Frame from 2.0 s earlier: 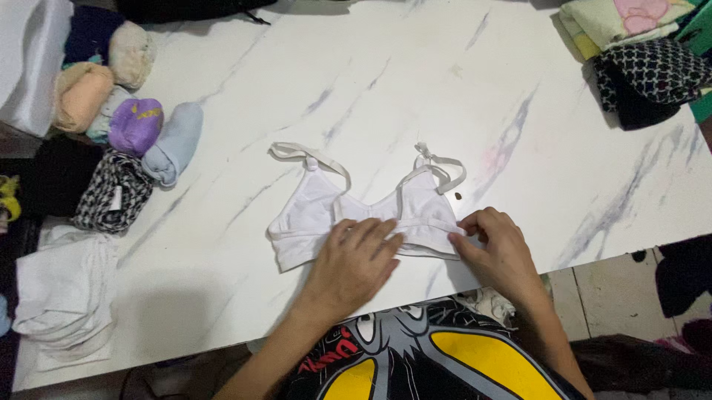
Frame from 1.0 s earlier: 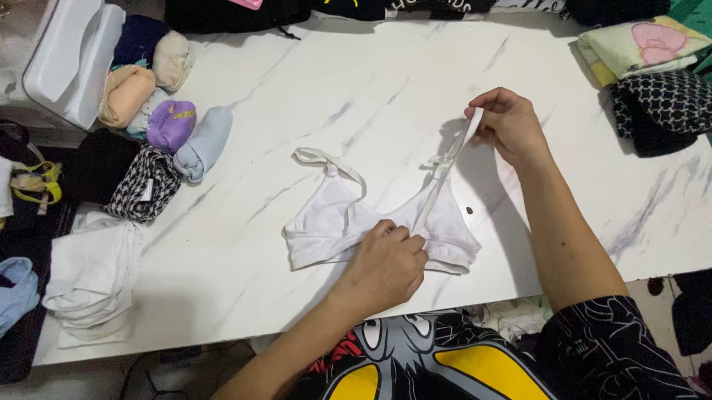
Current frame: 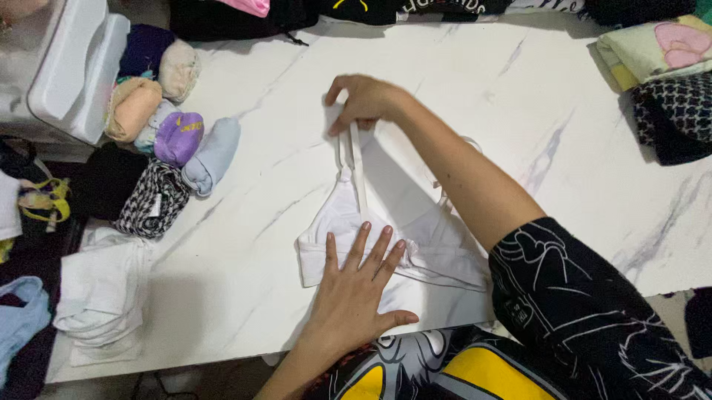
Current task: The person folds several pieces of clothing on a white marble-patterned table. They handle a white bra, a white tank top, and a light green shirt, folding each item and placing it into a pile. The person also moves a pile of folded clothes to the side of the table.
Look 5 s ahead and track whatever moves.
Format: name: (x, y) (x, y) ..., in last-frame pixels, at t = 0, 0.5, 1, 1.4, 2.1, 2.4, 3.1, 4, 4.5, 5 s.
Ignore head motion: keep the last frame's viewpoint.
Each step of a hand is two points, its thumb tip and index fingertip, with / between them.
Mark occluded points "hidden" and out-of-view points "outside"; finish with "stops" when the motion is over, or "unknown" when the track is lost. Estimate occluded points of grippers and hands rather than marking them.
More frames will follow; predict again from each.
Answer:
left hand: (418, 322)/(399, 244) (415, 309)/(395, 236) (410, 184)/(409, 174) (439, 177)/(435, 175) (442, 171)/(428, 175) (437, 173)/(432, 179) (433, 171)/(427, 175) (435, 174)/(429, 176) (438, 171)/(431, 168) (447, 173)/(440, 173)
right hand: (336, 135)/(330, 105) (398, 102)/(395, 82) (463, 142)/(465, 136) (455, 182)/(450, 171) (453, 177)/(458, 170) (447, 188)/(450, 178) (441, 178)/(442, 166) (442, 178)/(451, 176) (451, 175)/(455, 175) (450, 172)/(460, 166)

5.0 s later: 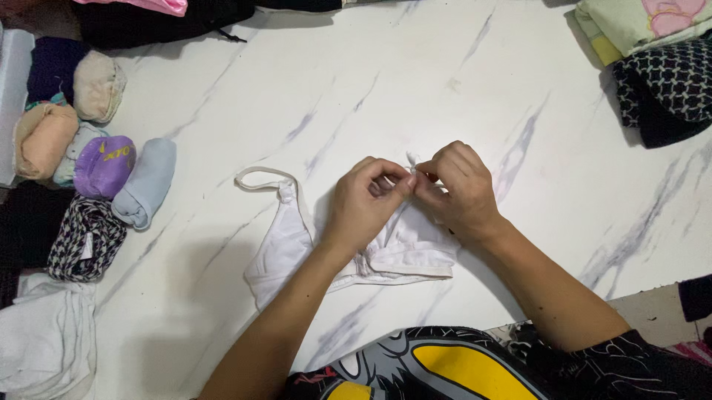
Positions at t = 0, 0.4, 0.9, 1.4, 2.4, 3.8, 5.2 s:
left hand: (411, 181)/(405, 180) (403, 178)/(400, 179) (403, 176)/(388, 159) (402, 171)/(402, 177) (404, 170)/(401, 172) (403, 182)/(395, 175) (395, 176)/(389, 175)
right hand: (416, 178)/(425, 172) (413, 177)/(417, 168) (429, 164)/(426, 160) (418, 176)/(429, 159) (418, 192)/(423, 186) (414, 182)/(419, 171) (408, 183)/(410, 172)

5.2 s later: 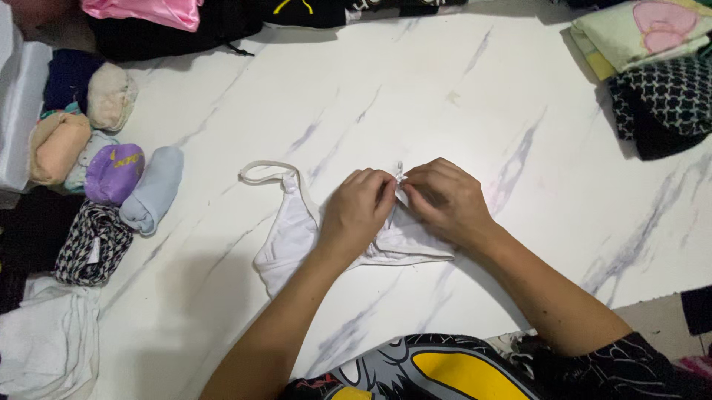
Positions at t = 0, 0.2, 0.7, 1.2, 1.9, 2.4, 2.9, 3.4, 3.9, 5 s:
white bra: (372, 249) (376, 250) (374, 252) (374, 251) (367, 240) (360, 228) (343, 206) (345, 211) (347, 218) (351, 222)
left hand: (394, 184)/(389, 184) (400, 190)/(391, 191) (398, 190)/(390, 190) (396, 187)/(389, 186) (397, 179)/(390, 181) (374, 168)/(366, 165) (354, 131)/(348, 121) (363, 134)/(363, 128) (382, 157)/(379, 158) (388, 162)/(381, 167)
right hand: (407, 191)/(409, 181) (406, 191)/(410, 179) (414, 176)/(418, 177) (403, 190)/(401, 177) (404, 185)/(413, 185) (381, 179)/(387, 174) (378, 134)/(372, 132) (380, 124)/(377, 135) (397, 115)/(401, 125) (451, 79)/(452, 73)

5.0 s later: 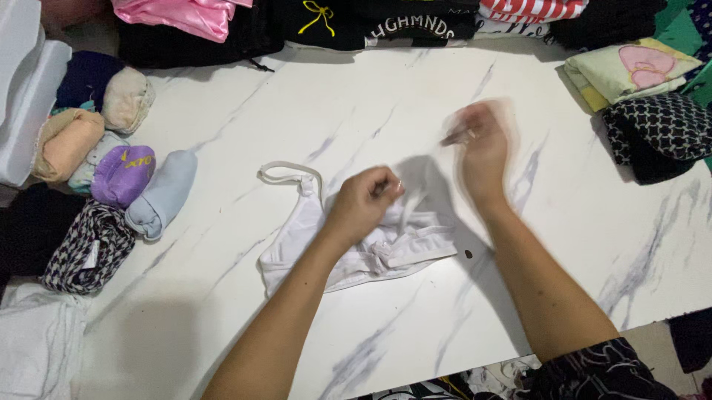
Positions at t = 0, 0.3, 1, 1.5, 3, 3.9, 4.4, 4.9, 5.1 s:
white bra: (362, 247) (363, 249) (363, 243) (363, 241) (363, 252) (363, 253) (370, 258) (358, 255) (358, 259)
left hand: (400, 189)/(392, 194) (402, 184)/(399, 185) (399, 169)/(385, 159) (384, 161)/(362, 140) (380, 164)/(376, 159) (400, 175)/(394, 176) (413, 176)/(405, 176) (371, 161)/(368, 161) (384, 165)/(381, 168)
right hand: (461, 117)/(461, 111) (465, 107)/(465, 109) (429, 126)/(425, 131) (388, 173)/(403, 139) (441, 221)/(446, 221) (425, 138)/(422, 140) (437, 123)/(437, 129) (427, 172)/(426, 183) (487, 140)/(489, 167)

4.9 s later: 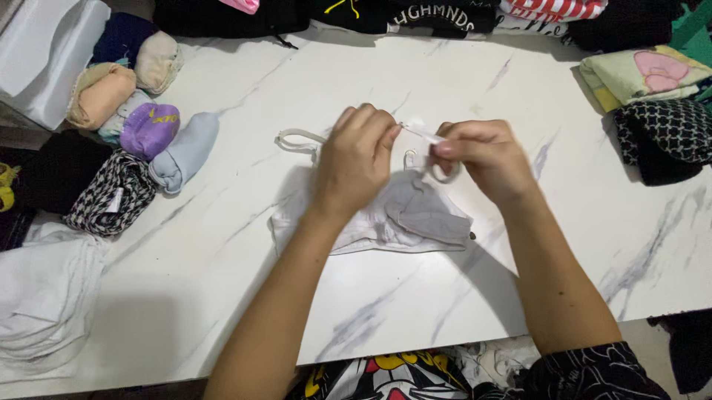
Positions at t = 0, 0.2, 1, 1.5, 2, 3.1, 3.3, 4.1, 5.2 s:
left hand: (393, 128)/(390, 129) (405, 133)/(402, 136) (409, 144)/(402, 145) (410, 148)/(403, 148) (398, 142)/(392, 149) (405, 138)/(396, 143) (410, 146)/(405, 145) (401, 143)/(396, 143) (383, 129)/(377, 138)
right hand: (445, 146)/(443, 156) (507, 116)/(506, 141) (421, 144)/(423, 137) (420, 146)/(425, 147) (415, 147)/(419, 141) (410, 145)/(414, 138) (412, 149)/(411, 137) (413, 148)/(421, 155) (417, 141)/(420, 140)

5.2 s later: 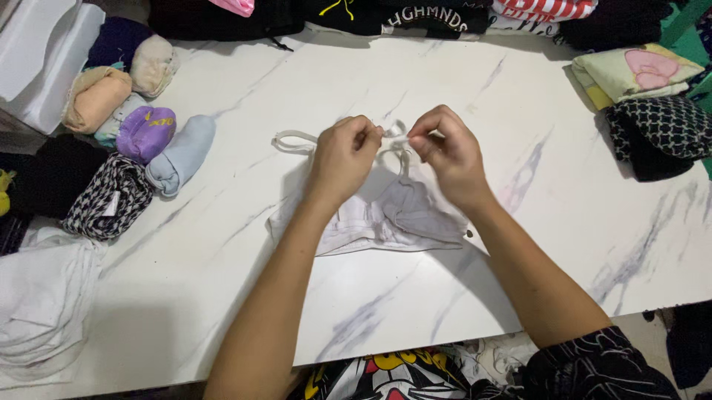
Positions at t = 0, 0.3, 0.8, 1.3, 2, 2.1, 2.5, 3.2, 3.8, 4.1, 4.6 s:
white bra: (369, 217) (371, 219) (368, 214) (354, 216) (366, 210) (370, 214) (372, 218) (362, 211) (366, 211) stops
left hand: (378, 130)/(372, 139) (401, 141)/(397, 158) (384, 138)/(382, 144) (182, 78)/(198, 87) outside outside (427, 159)/(414, 151) (438, 199)/(422, 197) (422, 229)/(407, 228) (394, 155)/(384, 141) (412, 150)/(410, 144)
right hand: (411, 141)/(414, 140) (432, 126)/(427, 111) (416, 138)/(400, 140) (422, 264)/(409, 275) (455, 103)/(456, 76) (469, 101)/(470, 84) (525, 71)/(535, 77) (533, 53)/(523, 41) outside (582, 14)/outside (446, 153)/(440, 147)

